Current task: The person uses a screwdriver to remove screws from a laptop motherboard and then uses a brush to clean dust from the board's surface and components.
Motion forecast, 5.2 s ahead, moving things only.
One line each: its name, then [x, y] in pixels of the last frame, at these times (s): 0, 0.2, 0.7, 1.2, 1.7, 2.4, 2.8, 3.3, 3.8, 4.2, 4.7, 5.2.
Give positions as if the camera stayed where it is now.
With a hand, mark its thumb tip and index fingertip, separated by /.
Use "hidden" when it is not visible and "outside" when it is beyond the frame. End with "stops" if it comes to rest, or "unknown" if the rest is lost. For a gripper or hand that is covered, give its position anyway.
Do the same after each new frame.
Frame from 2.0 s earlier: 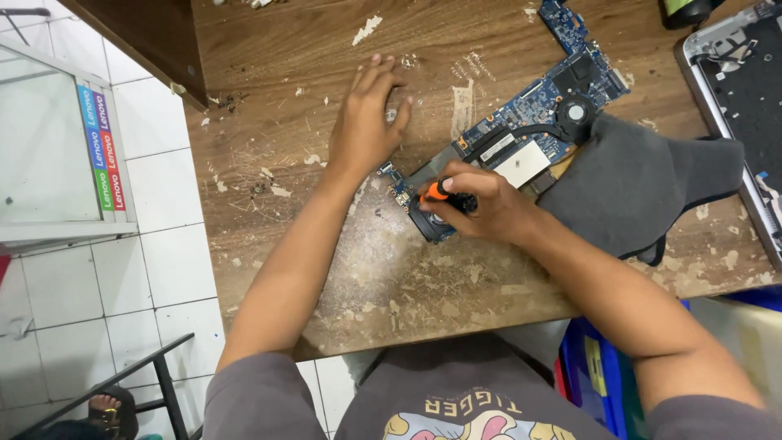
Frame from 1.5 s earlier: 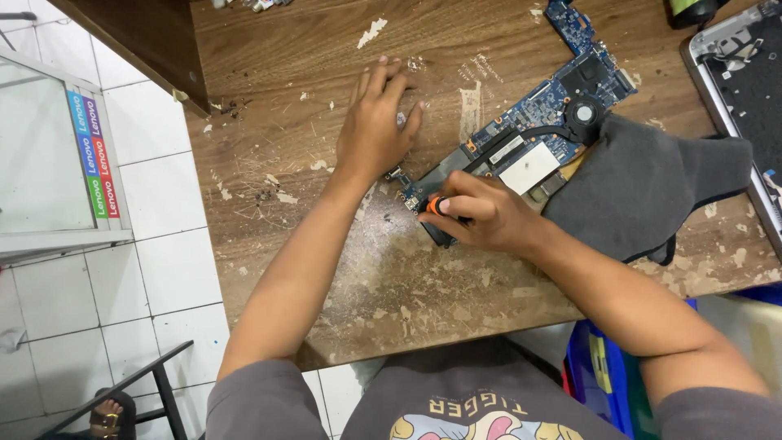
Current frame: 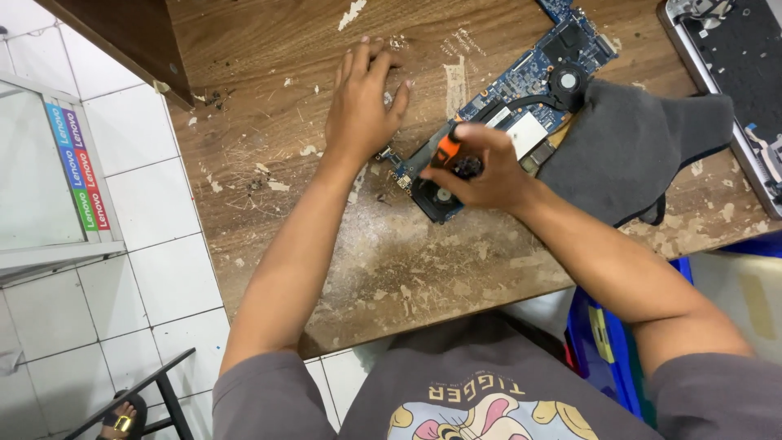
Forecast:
orange and black screwdriver: [447, 149] [503, 87] [587, 76] [642, 77] [633, 108] stops
wooden brush with red tip: [553, 139] [553, 139] [553, 139] [553, 139] [563, 133] [560, 144] [597, 134] [563, 169] [638, 120] [565, 140] [573, 133] [563, 163]
dark gray cloth: [623, 149] [623, 149] [623, 149] [718, 152] [722, 161] [699, 170] stops
left hand: [407, 84]/[399, 66] [410, 87]/[407, 77] [448, 170]/[443, 108] [479, 147]/[461, 112] [549, 150]/[539, 149] [549, 163]/[545, 146] [576, 159]/[578, 127] [442, 133]/[435, 118] [432, 134]/[439, 122] [426, 136]/[438, 129] [423, 133]/[439, 126] [420, 131]/[438, 124]
right hand: [428, 173]/[461, 134] [480, 98]/[543, 49] [571, 74]/[636, 28] [640, 53]/[667, 26] [636, 67]/[642, 46] [599, 104]/[616, 86] [589, 152]/[584, 119] [549, 171]/[552, 170] [619, 114]/[621, 124] [541, 141]/[543, 145] [549, 134]/[553, 138] [536, 159]/[539, 167]

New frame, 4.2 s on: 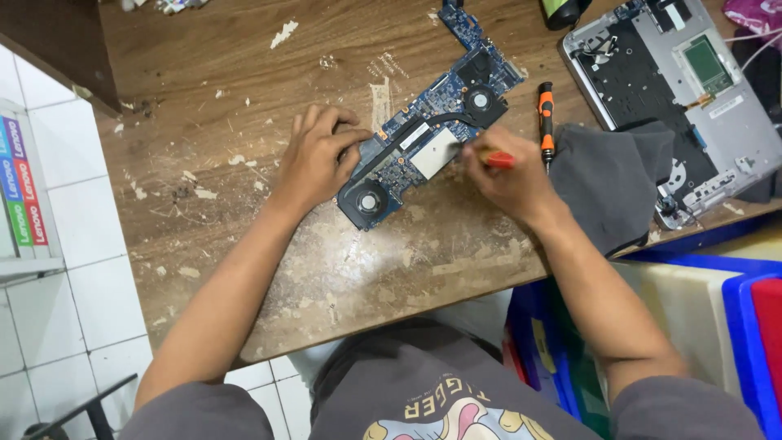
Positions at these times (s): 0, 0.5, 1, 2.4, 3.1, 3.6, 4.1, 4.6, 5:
wooden brush with red tip: [481, 155] [488, 150] [482, 177] [425, 165] [425, 187] [418, 195] [452, 192] [452, 195] [435, 203]
right hand: [457, 155]/[460, 158] [464, 149]/[468, 153] [455, 171]/[459, 179] [399, 168]/[407, 178] [393, 193]/[401, 203] [385, 195]/[396, 204] [417, 193]/[421, 197] [422, 184]/[426, 192] [408, 196]/[410, 195]

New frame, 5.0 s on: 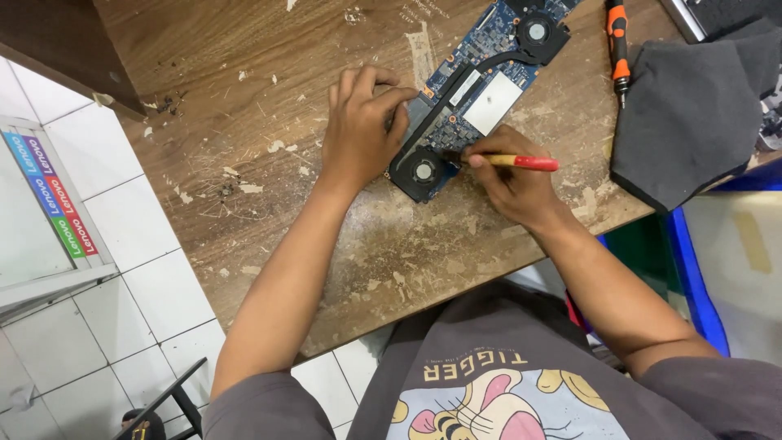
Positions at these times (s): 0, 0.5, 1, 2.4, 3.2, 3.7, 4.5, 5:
wooden brush with red tip: [499, 160] [502, 156] [487, 151] [500, 155] [493, 148] [509, 131] [551, 94] [557, 90]
left hand: [407, 106]/[414, 92] [408, 107]/[414, 93] [407, 108]/[414, 94] [426, 148]/[433, 143] [411, 142]/[426, 141] [431, 144]/[429, 138] [438, 153]/[433, 140] [436, 144]/[430, 141]
right hand: [472, 157]/[474, 156] [474, 148]/[482, 160] [456, 150]/[460, 156] [466, 152]/[456, 148] [467, 150]/[460, 149] [490, 137]/[484, 159] [538, 98]/[566, 63] [434, 136]/[436, 136]

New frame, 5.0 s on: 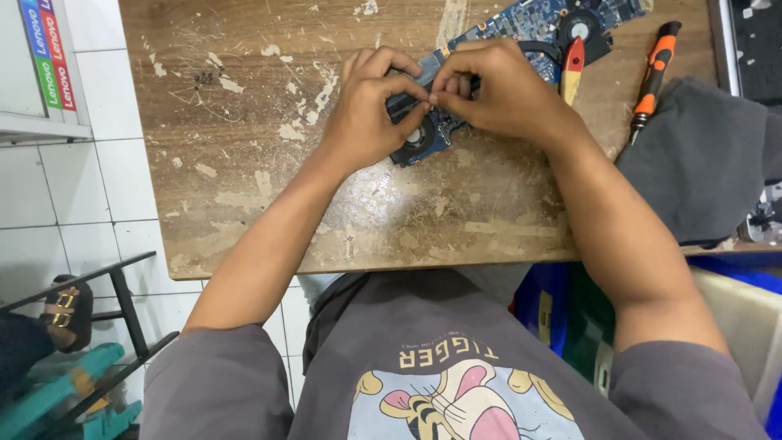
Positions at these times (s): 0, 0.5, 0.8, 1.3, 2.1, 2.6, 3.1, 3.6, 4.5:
blue laptop motherboard with fans: [501, 61] [501, 61] [501, 61] [501, 61] [501, 61] [501, 61] [501, 61] [498, 54] [436, 91]
left hand: [432, 109]/[427, 103] [427, 116]/[424, 108] [428, 116]/[425, 110] [427, 113]/[423, 112] [428, 116]/[424, 115] [429, 120]/[428, 114] [422, 117]/[433, 112] [411, 111]/[424, 91] [349, 145]/[408, 77]
right hand: [432, 99]/[434, 99] [438, 112]/[436, 109] [444, 114]/[432, 109] [454, 107]/[441, 101] [434, 115]/[443, 114] [434, 117]/[443, 116] [437, 116]/[445, 116] [477, 72]/[479, 72] [529, 51]/[525, 44]

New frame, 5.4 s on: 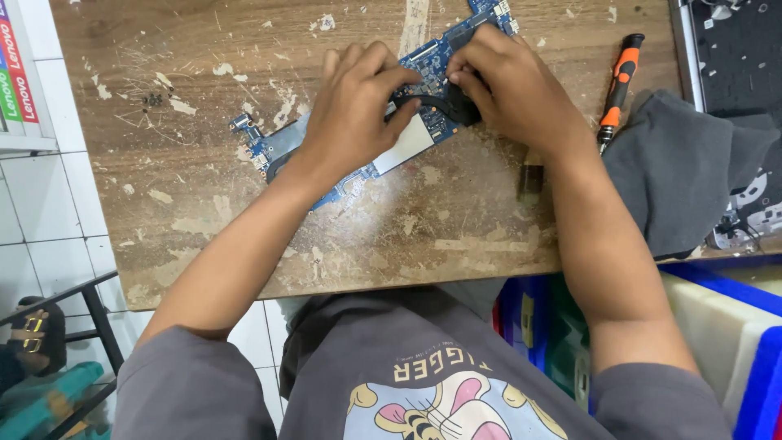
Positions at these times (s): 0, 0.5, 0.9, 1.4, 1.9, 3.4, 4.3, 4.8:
left hand: [418, 103]/[417, 80] [442, 76]/[443, 64] [441, 71]/[440, 64] [442, 67]/[441, 67] [440, 68]/[440, 64] [446, 81]/[440, 73] stops

